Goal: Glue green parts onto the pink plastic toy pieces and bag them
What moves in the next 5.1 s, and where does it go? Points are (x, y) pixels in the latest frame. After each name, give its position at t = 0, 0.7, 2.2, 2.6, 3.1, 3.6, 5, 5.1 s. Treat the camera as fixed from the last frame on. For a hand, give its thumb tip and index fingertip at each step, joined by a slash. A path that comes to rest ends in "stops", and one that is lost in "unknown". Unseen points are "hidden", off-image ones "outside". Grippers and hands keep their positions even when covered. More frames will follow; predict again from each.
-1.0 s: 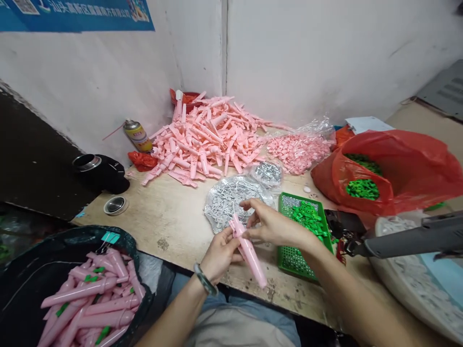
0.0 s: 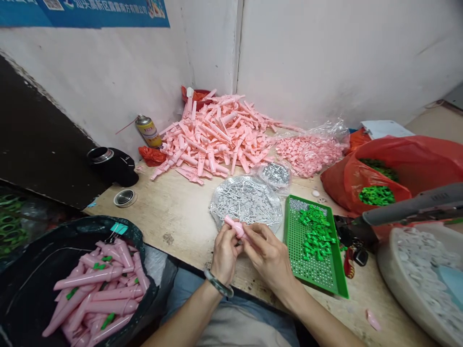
pink plastic toy shell half: (240, 235) (246, 237) (231, 222) (235, 228) (255, 235) (258, 246) (253, 245) (253, 245)
pink plastic toy shell half: (241, 230) (246, 233) (231, 219) (235, 225) (255, 233) (259, 247) (255, 245) (256, 245)
left hand: (238, 226)/(240, 221) (239, 221)/(236, 217) (242, 218)/(226, 211) (238, 221)/(225, 212) (256, 223)/(246, 217) (254, 221)/(263, 222) (251, 223)/(254, 225) (253, 224)/(253, 225)
right hand: (248, 239)/(239, 225) (248, 241)/(244, 234) (266, 218)/(257, 211) (299, 167)/(298, 165) (320, 197)/(316, 193) (307, 212)/(303, 207) (267, 241)/(260, 235) (266, 242)/(261, 236)

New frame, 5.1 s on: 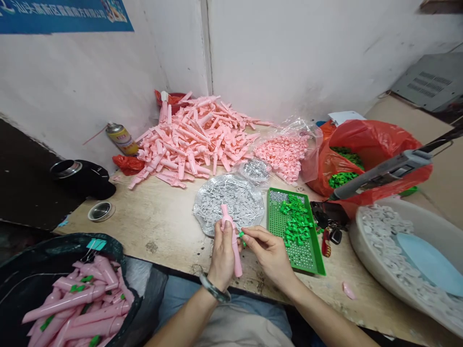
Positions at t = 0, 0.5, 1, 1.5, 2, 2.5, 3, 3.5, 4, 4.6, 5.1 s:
pink plastic toy shell half: (232, 241) (229, 230) (230, 237) (246, 260) (251, 257) (256, 259) (261, 263) (255, 263) hidden hidden hidden
pink plastic toy shell half: (234, 241) (231, 228) (231, 236) (247, 259) (253, 257) (257, 259) (264, 263) (257, 263) hidden hidden hidden
green plastic trigger: (242, 237) (241, 241) (243, 253) (254, 270) (262, 256) (264, 262) hidden hidden hidden hidden hidden
gray hanging electric screwdriver: (381, 174) (381, 174) (381, 174) (391, 185) (329, 227) (356, 247) (399, 281) (364, 228) (347, 203) (345, 158) hidden
left hand: (230, 221)/(233, 222) (235, 229)/(234, 226) (243, 238)/(236, 230) (265, 254)/(254, 242) (251, 232)/(261, 240) (252, 232)/(266, 241) (261, 234)/(271, 252) (263, 237)/(267, 253) unknown
right hand: (244, 236)/(239, 232) (241, 240)/(238, 237) (245, 242)/(239, 242) (362, 191)/(354, 186) (288, 225)/(295, 231) unknown

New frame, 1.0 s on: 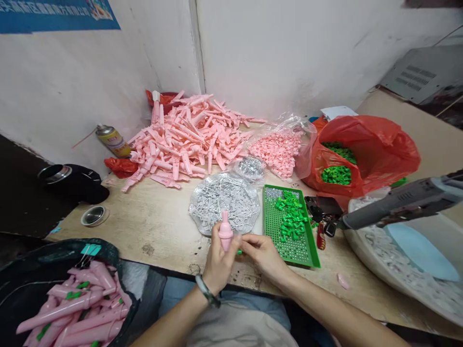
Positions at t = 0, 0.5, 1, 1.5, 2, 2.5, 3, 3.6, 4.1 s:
pink plastic toy shell half: (226, 236) (242, 258) (248, 255) (252, 256) (257, 260) (251, 260) hidden hidden hidden
pink plastic toy shell half: (227, 235) (243, 257) (249, 255) (253, 256) (259, 260) (253, 260) hidden hidden hidden
green plastic trigger: (239, 252) (251, 268) (258, 253) (260, 259) hidden hidden hidden hidden hidden
gray hanging electric screwdriver: (402, 203) (377, 178) (318, 222) (343, 240) (385, 271) (355, 223) (339, 198) (337, 153) hidden
left hand: (239, 236)/(231, 229) (260, 251)/(250, 240) (247, 230)/(257, 237) (248, 230)/(262, 238) (256, 232)/(266, 249) (258, 235)/(263, 250) unknown
right hand: (240, 241)/(235, 241) (353, 185)/(345, 181) (282, 222)/(290, 227) unknown

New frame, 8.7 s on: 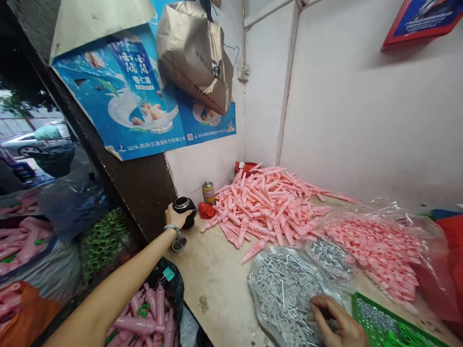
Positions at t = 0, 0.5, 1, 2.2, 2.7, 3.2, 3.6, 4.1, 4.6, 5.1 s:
pink plastic toy shell half: hidden hidden (264, 230) outside outside (303, 334) outside (306, 329) (302, 331) (304, 324)
left hand: (192, 209)/(178, 202) (244, 227)/(246, 220) (261, 227)/(263, 226) outside outside (308, 314)/(315, 343) (300, 307)/(305, 326) (301, 303)/(307, 315) (302, 306)/(309, 322) (296, 298)/(302, 309)
right hand: (313, 307)/(311, 306) (313, 303)/(310, 305) (343, 294)/(341, 295) unknown

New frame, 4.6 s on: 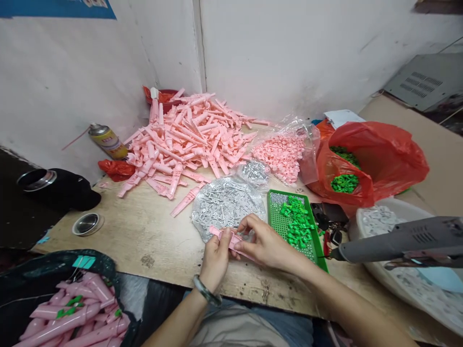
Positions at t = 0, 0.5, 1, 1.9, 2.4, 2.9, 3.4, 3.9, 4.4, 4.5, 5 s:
pink plastic toy shell half: (233, 241) (234, 236) (236, 234) (238, 256) (237, 250) (229, 256) (232, 266) (244, 240) (246, 237) (247, 236) (244, 233)
pink plastic toy shell half: (187, 200) (187, 200) (187, 200) (187, 200) (187, 200) (187, 200) (191, 206) (249, 225) (250, 229) (249, 231) (244, 229)
left hand: (232, 226)/(238, 231) (226, 222)/(233, 225) (235, 223)/(240, 223) (238, 241)/(235, 226) (240, 236)/(234, 225) (232, 232)/(230, 227) (224, 249)/(221, 240) (245, 227)/(243, 222) (244, 225)/(242, 222) (241, 227)/(242, 224) (246, 224)/(246, 222)
right hand: (240, 235)/(239, 228) (241, 213)/(238, 217) (244, 233)/(240, 238) (253, 198)/(251, 193) (250, 206)/(244, 206) (223, 225)/(218, 225) (181, 208)/(176, 208) (249, 230)/(247, 224) (254, 234)/(249, 221) (253, 238)/(246, 224) (252, 239)/(243, 226)

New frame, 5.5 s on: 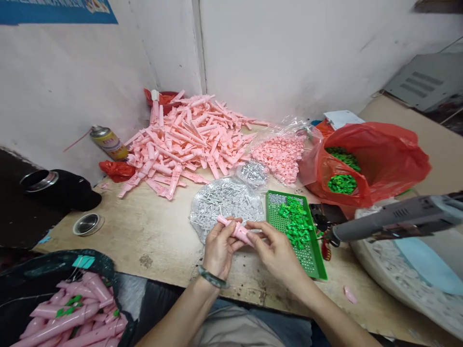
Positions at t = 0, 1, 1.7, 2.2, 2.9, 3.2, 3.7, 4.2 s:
gray hanging electric screwdriver: (394, 220) (394, 220) (394, 220) (394, 220) (394, 220) (394, 220) (394, 220) (353, 224)
pink plastic toy shell half: (240, 233) (223, 217) (232, 221) (247, 235) (245, 236) (243, 224) (250, 246) (258, 257)
pink plastic toy shell half: (241, 230) (224, 213) (234, 217) (250, 236) (249, 236) (246, 223) (254, 247) (261, 257)
green plastic trigger: hidden hidden hidden hidden (254, 230) (256, 237) (259, 243) (269, 259)
left hand: (241, 224)/(237, 221) (225, 210)/(215, 208) (240, 215)/(222, 206) (245, 217)/(253, 218) (239, 214)/(248, 218) (249, 221)/(249, 222) (247, 218)/(253, 226) (268, 236)/(268, 241)
right hand: (249, 232)/(244, 227) (263, 180)/(259, 178) (263, 238)/(259, 230) (277, 211)/(277, 212) (258, 234)/(252, 228) (258, 238)/(253, 231) (310, 222)/(321, 207) (303, 224)/(306, 228)

